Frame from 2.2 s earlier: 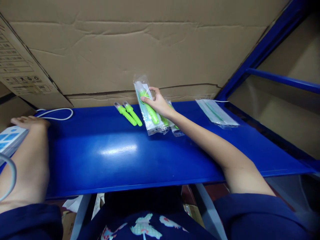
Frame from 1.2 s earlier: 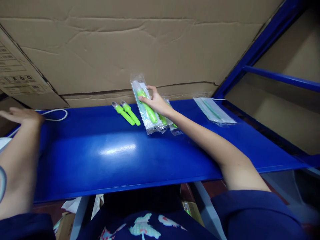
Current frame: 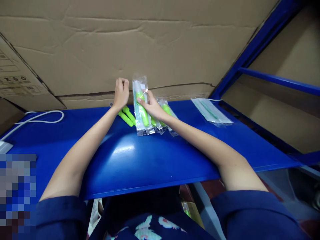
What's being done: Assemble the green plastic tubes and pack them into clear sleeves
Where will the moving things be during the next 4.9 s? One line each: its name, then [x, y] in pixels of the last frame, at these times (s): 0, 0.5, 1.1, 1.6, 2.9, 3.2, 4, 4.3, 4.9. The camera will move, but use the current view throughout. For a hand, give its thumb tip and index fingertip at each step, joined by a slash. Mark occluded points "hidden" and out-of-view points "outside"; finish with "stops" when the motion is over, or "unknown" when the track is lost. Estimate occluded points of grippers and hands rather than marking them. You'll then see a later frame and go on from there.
clear sleeve with green tube inside: [142, 109] [139, 112] [132, 111] [131, 110] [142, 124] stops
left hand: [130, 77]/[127, 84] [134, 89]/[131, 96] [123, 83]/[120, 88] [122, 81]/[122, 89] [142, 94]/[140, 95] [142, 100]/[143, 95] [141, 100]/[136, 97] [138, 93]/[134, 105] [139, 93]/[134, 104]
right hand: [136, 98]/[140, 91] [135, 101]/[134, 96] [130, 114]/[136, 120] [135, 127]/[139, 125] [140, 103]/[138, 93] [143, 104]/[141, 96] [139, 103]/[142, 100] [139, 103]/[141, 100] [139, 98]/[138, 105]

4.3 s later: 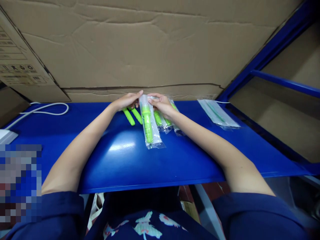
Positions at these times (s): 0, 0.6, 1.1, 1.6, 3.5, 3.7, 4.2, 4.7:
clear sleeve with green tube inside: [150, 123] [148, 121] [148, 123] [146, 123] [140, 113] stops
green plastic tube with clear cap: [129, 116] [129, 116] [129, 116] [129, 116] hidden [120, 117] [119, 108] [119, 108]
clear sleeve with white insert: [219, 114] [219, 114] [219, 114] [219, 114] [219, 114] [219, 114] [210, 110] [203, 104]
left hand: [145, 90]/[140, 102] [147, 90]/[140, 101] [149, 95]/[140, 106] [152, 94]/[143, 104] unknown
right hand: [145, 100]/[147, 97] [146, 94]/[145, 102] [145, 98]/[145, 102] [147, 95]/[149, 103] [141, 112]/[140, 107] [171, 92]/[173, 97] [211, 104]/[218, 103] [195, 95]/[198, 92]

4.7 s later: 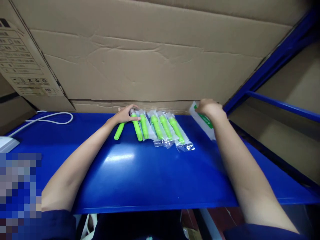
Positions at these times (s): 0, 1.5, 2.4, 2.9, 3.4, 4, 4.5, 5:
green plastic tube with clear cap: [137, 126] [160, 128] [164, 118] [166, 118] [165, 111] [161, 113] [165, 106] [165, 107]
clear sleeve with white insert: [204, 121] [158, 137] [158, 133] [161, 133] [152, 123] [130, 141] [128, 142] [132, 144]
left hand: [140, 119]/[138, 109] [148, 106]/[147, 109] [149, 123]/[152, 116] [150, 113]/[154, 107] [142, 105]/[142, 103] [142, 119]/[140, 105] [146, 124]/[146, 112] [148, 123]/[148, 111]
right hand: [196, 111]/[198, 108] [151, 125]/[158, 125] [159, 113]/[159, 114] [159, 109]/[162, 113] [161, 100]/[161, 106] [158, 106]/[162, 102] [161, 101]/[169, 95] [161, 102]/[168, 95]

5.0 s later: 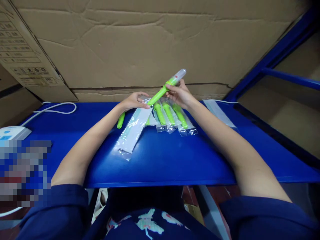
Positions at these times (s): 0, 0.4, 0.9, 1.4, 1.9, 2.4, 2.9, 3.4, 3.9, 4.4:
green plastic tube with clear cap: [166, 88] [169, 86] [164, 90] [162, 93] [158, 99] [152, 106] [153, 105] [151, 112] [148, 108] [145, 111]
clear sleeve with white insert: [134, 129] [136, 127] [135, 127] [136, 130] [137, 127] [138, 126] [138, 126] [139, 127] [137, 120] [137, 120]
left hand: [150, 109]/[150, 97] [148, 111]/[149, 96] [150, 111]/[152, 98] [150, 113]/[154, 101] [155, 110]/[157, 98] [155, 108]/[155, 97] [156, 105]/[152, 94] [158, 107]/[155, 97] [159, 105]/[157, 98] [158, 104]/[156, 99]
right hand: [163, 86]/[171, 78] [166, 83]/[175, 77] [163, 87]/[171, 81] [167, 80]/[164, 83] [167, 80]/[162, 86] [160, 88]/[160, 87] [159, 90]/[163, 89] [157, 91]/[163, 91] [160, 85]/[168, 94] [158, 89]/[164, 95]

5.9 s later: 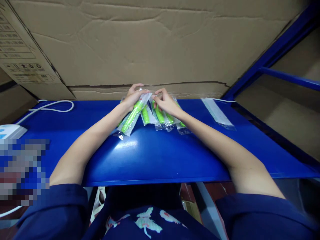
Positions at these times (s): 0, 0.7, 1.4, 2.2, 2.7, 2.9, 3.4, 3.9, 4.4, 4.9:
green plastic tube with clear cap: [135, 113] [141, 114] [140, 116] [140, 116] [141, 116] [140, 116] [140, 116] [140, 116] [140, 120] [142, 121]
clear sleeve with white insert: [134, 115] [140, 116] [139, 118] [138, 118] [140, 117] [139, 117] [139, 118] [140, 118] [139, 122] [142, 124]
left hand: [148, 92]/[144, 85] [152, 89]/[152, 88] [148, 96]/[148, 93] [146, 98]/[146, 92] [150, 94]/[148, 89] [150, 95]/[149, 90] [153, 89]/[153, 100] [154, 90]/[152, 98] [154, 91]/[153, 105] [154, 91]/[150, 101]
right hand: [150, 94]/[153, 94] [150, 93]/[152, 100] [153, 97]/[150, 97] [152, 105]/[152, 101] [157, 85]/[157, 104] [150, 93]/[156, 104] [150, 96]/[154, 105] [150, 92]/[152, 105] [147, 99]/[152, 109] [148, 96]/[154, 109]

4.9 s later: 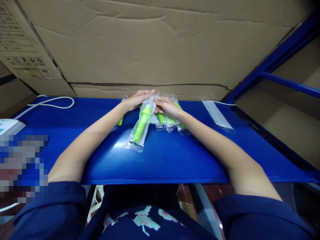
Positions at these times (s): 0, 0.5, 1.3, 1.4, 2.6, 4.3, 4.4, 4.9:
green plastic tube with clear cap: [143, 121] [145, 118] [133, 115] [133, 115] [134, 113] [135, 110] stops
green plastic tube with clear cap: [121, 121] [121, 121] [122, 114] [124, 114] [125, 116] stops
clear sleeve with white insert: [142, 123] [145, 121] [134, 117] [133, 117] [134, 116] [135, 112] stops
clear sleeve with white insert: [217, 115] [217, 115] [217, 115] [217, 115] [217, 115] [208, 103] [207, 103] [164, 105]
left hand: [156, 90]/[152, 101] [158, 87]/[151, 98] [135, 94]/[129, 100] [133, 95]/[129, 101] [133, 92]/[130, 96] [131, 94]/[128, 95] [132, 94]/[128, 94] [130, 97]/[130, 94]
right hand: [150, 96]/[155, 108] [152, 93]/[158, 107] [145, 115]/[143, 109] [144, 114]/[144, 109] [132, 135]/[129, 125] [206, 102]/[211, 100] [207, 102]/[211, 100] [160, 100]/[160, 97]

